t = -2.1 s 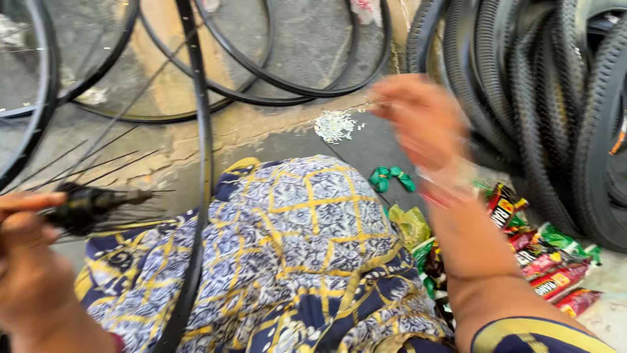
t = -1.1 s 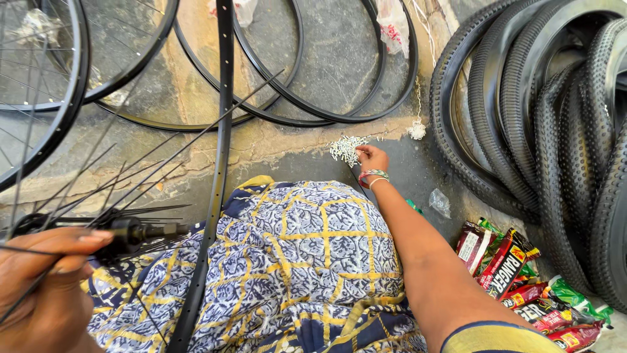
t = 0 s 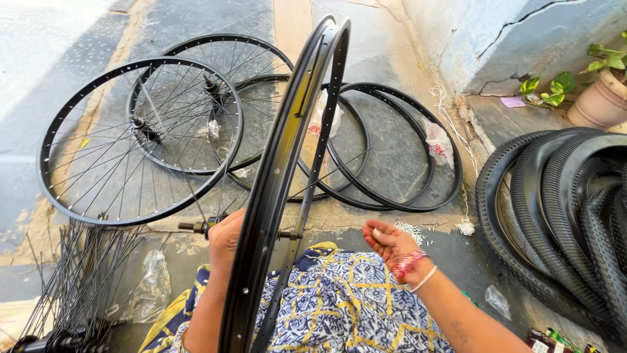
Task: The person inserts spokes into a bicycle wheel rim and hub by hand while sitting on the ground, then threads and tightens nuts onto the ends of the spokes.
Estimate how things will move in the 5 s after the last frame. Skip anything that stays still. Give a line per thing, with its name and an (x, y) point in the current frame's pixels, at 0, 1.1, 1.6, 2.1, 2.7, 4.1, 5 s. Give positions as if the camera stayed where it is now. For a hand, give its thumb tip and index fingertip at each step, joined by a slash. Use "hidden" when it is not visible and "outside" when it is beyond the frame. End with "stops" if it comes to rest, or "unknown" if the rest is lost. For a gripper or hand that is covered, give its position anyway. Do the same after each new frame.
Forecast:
black bicycle rim: (279, 176) (277, 186) (278, 182) (282, 188) (283, 194) (283, 191) (271, 190)
small silver spoke nut: (376, 231) (403, 148) (381, 144) (329, 28) hidden (317, 40) hidden
right hand: (377, 231)/(370, 224) (416, 146)/(403, 141) (390, 142)/(382, 130) (338, 10)/(321, 10) (320, 38)/(322, 34) (335, 26)/(311, 35) (308, 33)/(309, 50)

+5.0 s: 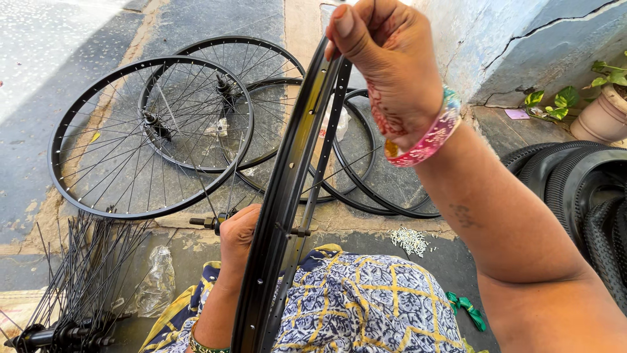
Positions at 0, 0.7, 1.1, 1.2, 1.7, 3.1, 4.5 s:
black bicycle rim: (286, 181) (295, 185) (292, 208) (295, 207) (304, 175) (294, 215) (300, 191)
small silver spoke nut: hidden (350, 18) (355, 14) (362, 15) (364, 15) (365, 11) (353, 20)
small silver spoke nut: hidden hidden hidden hidden (320, 211) (316, 220) (332, 200)
left hand: (277, 220)/(278, 213) (275, 214)/(281, 207) stops
right hand: (341, 20)/(337, 38) (364, 212)/(356, 200) (341, 217)/(319, 186) (313, 209)/(289, 189) (337, 211)/(305, 201) (326, 250)/(297, 214) outside

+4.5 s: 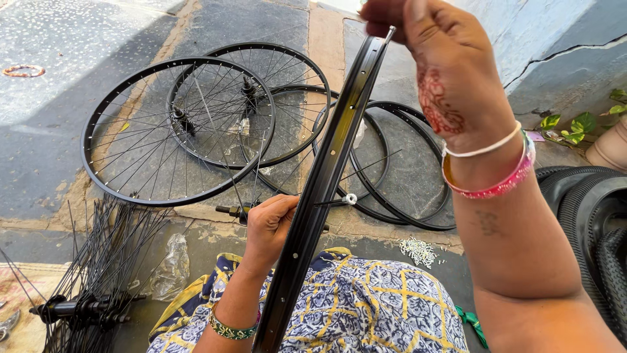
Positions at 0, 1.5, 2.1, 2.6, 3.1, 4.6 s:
black bicycle rim: (319, 188) (317, 188) (273, 182) (239, 195) (236, 188) (265, 153)
black wheel hub with spokes: (265, 216) (262, 216) (278, 206) (233, 199) (256, 192) (331, 168)
small silver spoke nut: (350, 199) (339, 211) (270, 189) (257, 146) hidden hidden
left hand: (298, 207)/(303, 197) (295, 207)/(300, 199) (284, 200)/(290, 192) (263, 299)/(232, 239) (259, 226)/(233, 194) (289, 159)/(258, 137)
right hand: (421, 2)/(391, 12) (393, 30)/(375, 43) (305, 54)/(310, 62) unknown

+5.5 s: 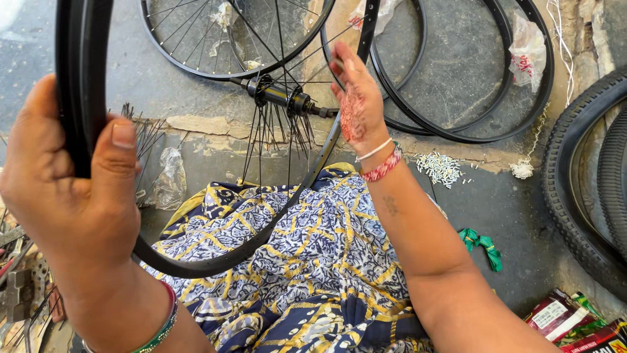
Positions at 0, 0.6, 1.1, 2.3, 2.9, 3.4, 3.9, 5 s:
black bicycle rim: (83, 83) (108, 79) (113, 84) (106, 81) (106, 73) (138, 88) (226, 108) (293, 115)
black wheel hub with spokes: (279, 95) (284, 102) (274, 100) (278, 110) (284, 111) (264, 132) (264, 149) (263, 134)
left hand: (126, 126)/(80, 89) (196, 153)/(181, 135) (194, 136)/(181, 131) (187, 132)/(173, 126) (187, 142)/(175, 128) (208, 175)/(192, 166) (179, 240)/(194, 189) (204, 259)/(227, 235)
right hand: (351, 64)/(340, 46) (200, 205)/(216, 126) (260, 144)/(267, 138) (239, 186)/(231, 182) (251, 161)/(243, 163) (279, 133)/(278, 138) (284, 133)/(279, 136) (308, 122)/(298, 124)

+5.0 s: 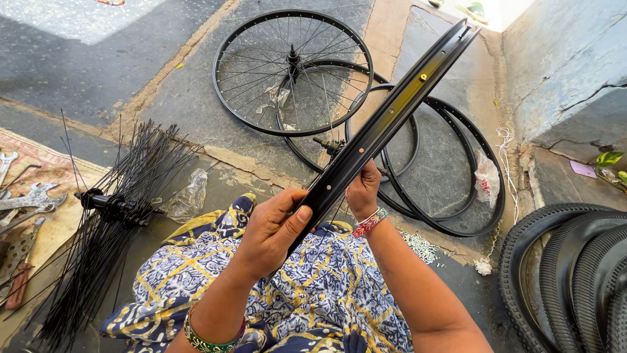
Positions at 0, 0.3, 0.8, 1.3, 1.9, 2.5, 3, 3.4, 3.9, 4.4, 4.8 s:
black bicycle rim: (367, 145) (368, 147) (367, 147) (374, 150) (376, 146) (331, 144) (353, 187) (369, 176) (378, 158) (364, 170) (285, 115)
black wheel hub with spokes: (341, 152) (341, 152) (338, 151) (326, 153) (318, 151) (317, 161) (322, 165) (319, 155) (318, 157) (297, 165) (332, 153)
small silver spoke nut: (423, 76) (424, 78) (422, 77) (434, 75) (434, 70) hidden hidden hidden hidden hidden hidden
left hand: (307, 209)/(316, 203) (309, 211)/(317, 203) (305, 210)/(316, 204) (307, 213)/(319, 203) (306, 215)/(312, 197) (291, 171)/(305, 160) (293, 156)/(294, 148) (307, 162)/(301, 165) (307, 170)/(304, 169) (278, 174)/(278, 175) (331, 168)/(338, 166)
right hand: (354, 161)/(346, 160) (356, 164)/(349, 162) (356, 163)/(349, 159) (345, 165)/(344, 165) (343, 166)/(339, 159) (332, 146)/(328, 141) (292, 148)/(301, 133) (426, 222)/(426, 219) (416, 246)/(420, 245) (432, 240)/(432, 238) (462, 229)/(465, 222)

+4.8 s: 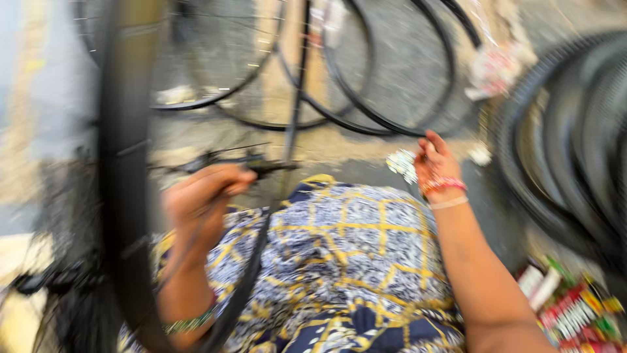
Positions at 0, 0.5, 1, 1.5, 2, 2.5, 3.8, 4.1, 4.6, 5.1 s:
black bicycle rim: (125, 157) (233, 147) (235, 151) (232, 167) (237, 167) (232, 167) stops
black wheel hub with spokes: (225, 165) (220, 189) (215, 197) (209, 203) (207, 207) (200, 210) (210, 205) stops
small silver spoke nut: hidden hidden (343, 222) (326, 231) (332, 229) (321, 249) hidden outside outside (12, 118)
left hand: (235, 183)/(242, 177) (231, 189)/(244, 188) (237, 196)/(242, 190) (234, 201)/(235, 199) (238, 216)/(236, 202) (233, 216)/(232, 202) (239, 217)/(235, 201) (238, 210)/(234, 195) (235, 215)/(232, 208) (238, 209)/(236, 201)
right hand: (429, 144)/(430, 133) (344, 135)/(328, 135) (340, 221)/(333, 207) (331, 231)/(319, 223) (335, 222)/(325, 226) (326, 250)/(312, 246) outside/(37, 111) unknown

